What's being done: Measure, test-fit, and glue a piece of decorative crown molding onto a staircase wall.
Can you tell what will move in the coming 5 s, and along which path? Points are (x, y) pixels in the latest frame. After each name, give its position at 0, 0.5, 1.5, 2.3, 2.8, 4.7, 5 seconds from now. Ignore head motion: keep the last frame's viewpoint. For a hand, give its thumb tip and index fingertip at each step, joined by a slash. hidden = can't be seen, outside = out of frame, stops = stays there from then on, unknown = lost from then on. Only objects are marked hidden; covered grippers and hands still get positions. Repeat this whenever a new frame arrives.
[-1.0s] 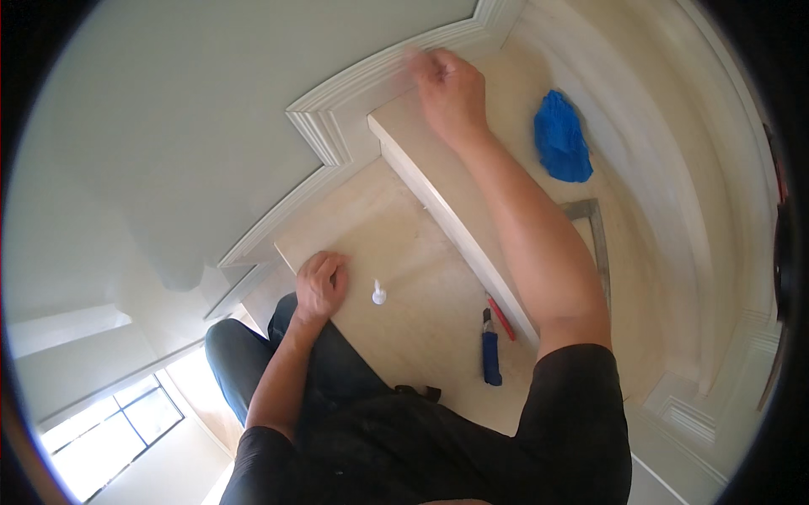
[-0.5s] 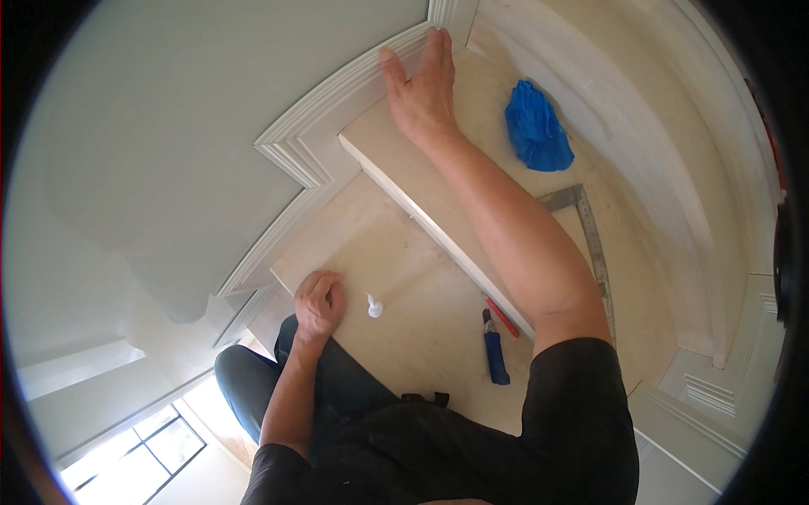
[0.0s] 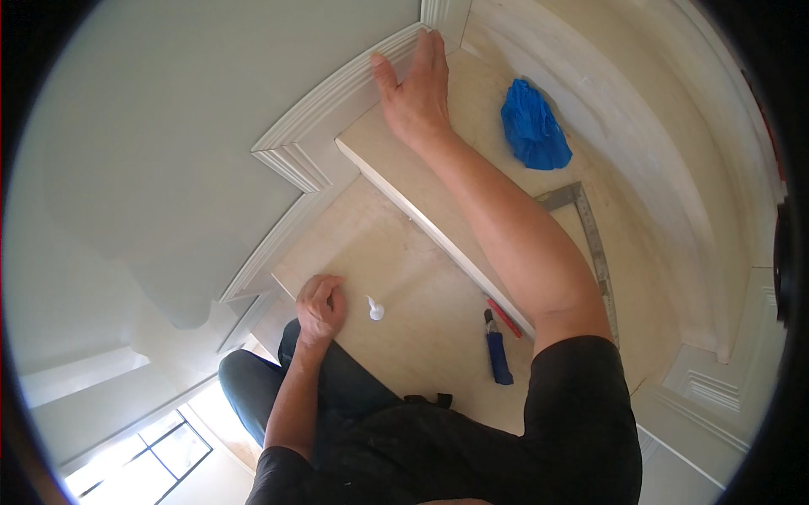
long white ribbed molding piece: (339, 96) (332, 96) (324, 102) (322, 123) (323, 126) (314, 116) (313, 118)
left hand: (333, 287)/(338, 282) (331, 286)/(337, 283) (306, 204)/(264, 162) (297, 206)/(259, 166) (300, 199)/(267, 163) (305, 207)/(271, 172) (305, 208)/(272, 171)
right hand: (374, 63)/(426, 32) (354, 83)/(367, 43) (327, 109)/(324, 81) (336, 106)/(331, 79) (334, 108)/(328, 79) (334, 119)/(326, 89) (337, 112)/(333, 90)

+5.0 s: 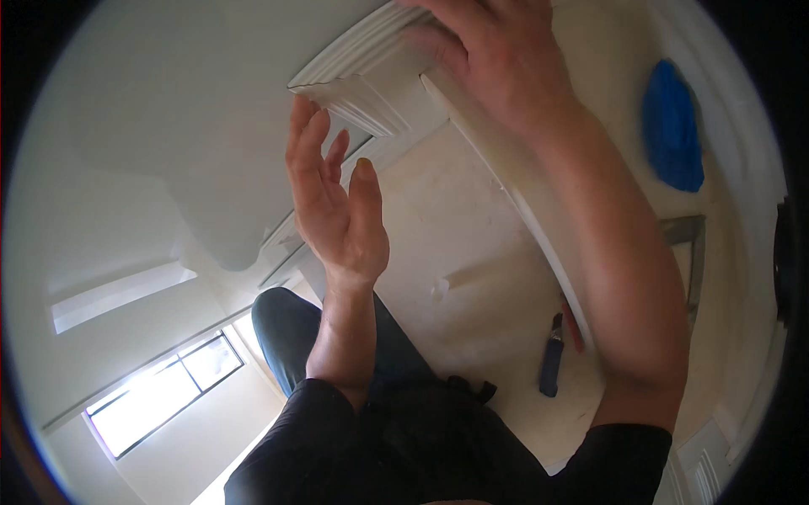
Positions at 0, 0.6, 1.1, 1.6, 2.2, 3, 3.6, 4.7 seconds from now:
short white mitered molding piece: (359, 105) (358, 106) (358, 105) (358, 103) (360, 107) (370, 109) (377, 111) (321, 144)
long white ribbed molding piece: (382, 40) (390, 38) (392, 39) (390, 37) (380, 40) (385, 43) (378, 37) (354, 90)
left hand: (361, 163)/(315, 110) (358, 164)/(318, 112) (354, 158)/(320, 111) (353, 156)/(320, 110) (342, 154)/(301, 107) (335, 112)/(306, 95) (359, 91)/(338, 78) (337, 139)/(327, 133)
right hand: (419, 36)/(412, 4) (418, 58)/(404, 6) (418, 55)/(409, 2) (416, 47)/(403, 5) (403, 54)/(397, 14) (400, 64)/(396, 12) (394, 60)/(387, 8) (346, 110)/(328, 61)

